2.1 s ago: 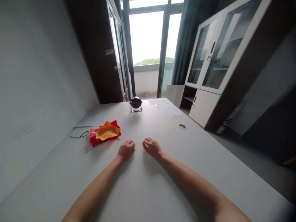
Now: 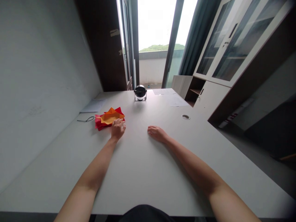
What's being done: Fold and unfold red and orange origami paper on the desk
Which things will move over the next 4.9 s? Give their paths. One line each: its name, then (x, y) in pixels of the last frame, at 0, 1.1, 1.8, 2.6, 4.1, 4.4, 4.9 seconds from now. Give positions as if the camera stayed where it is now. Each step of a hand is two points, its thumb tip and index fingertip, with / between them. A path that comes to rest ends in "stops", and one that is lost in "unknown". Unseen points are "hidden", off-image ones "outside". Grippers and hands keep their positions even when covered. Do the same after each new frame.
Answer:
orange origami paper: (112, 117) (142, 127) (142, 132) (142, 130) stops
left hand: (125, 126)/(126, 122) (140, 136)/(141, 139) (138, 133)/(140, 129) (139, 131)/(137, 124) (139, 133)/(140, 128) (139, 133)/(139, 126) (141, 134)/(143, 129)
right hand: (150, 133)/(147, 132) (155, 124)/(153, 124) (145, 133)/(145, 133) (144, 132)/(144, 125) (150, 126)/(148, 123) (142, 134)/(140, 128) (146, 131)/(145, 126)

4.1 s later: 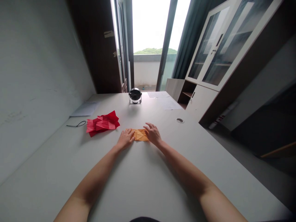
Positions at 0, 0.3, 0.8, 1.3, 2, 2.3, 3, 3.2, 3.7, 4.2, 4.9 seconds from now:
left hand: (135, 138)/(135, 132) (134, 137)/(134, 131) (137, 139)/(138, 133) (137, 139)/(136, 132) (129, 133)/(125, 126) (129, 133)/(126, 126) (129, 132)/(128, 123) (131, 132)/(130, 125) (132, 133)/(133, 127) (134, 133)/(134, 128) (133, 134)/(133, 130)
right hand: (146, 131)/(143, 128) (137, 139)/(135, 133) (141, 136)/(141, 130) (143, 133)/(142, 127) (144, 133)/(145, 128) (139, 138)/(137, 133) (139, 138)/(136, 137) (139, 138)/(136, 134) (141, 133)/(141, 126) (143, 133)/(141, 131) (143, 133)/(141, 133)

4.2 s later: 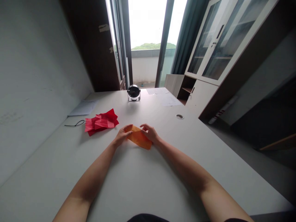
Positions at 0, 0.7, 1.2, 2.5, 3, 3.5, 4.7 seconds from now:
orange origami paper: (138, 136) (139, 135) (140, 136) (140, 130) (141, 130) (140, 130) (136, 132)
left hand: (133, 131)/(133, 125) (133, 132)/(133, 128) (129, 128)/(129, 130) (137, 139)/(138, 131) (137, 138)/(138, 132) (136, 137)/(139, 132) (134, 136)/(136, 129)
right hand: (143, 131)/(140, 128) (143, 131)/(141, 131) (142, 129)/(142, 131) (144, 131)/(144, 126) (147, 127)/(147, 122) (144, 129)/(142, 122) (139, 136)/(136, 134)

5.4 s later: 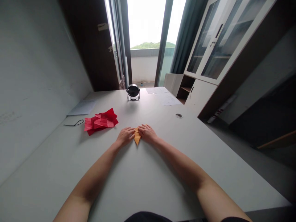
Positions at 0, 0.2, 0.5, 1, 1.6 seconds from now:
right hand: (140, 132)/(137, 131) (140, 133)/(140, 127) (140, 130)/(141, 126) (144, 131)/(141, 130) (142, 132)/(141, 130)

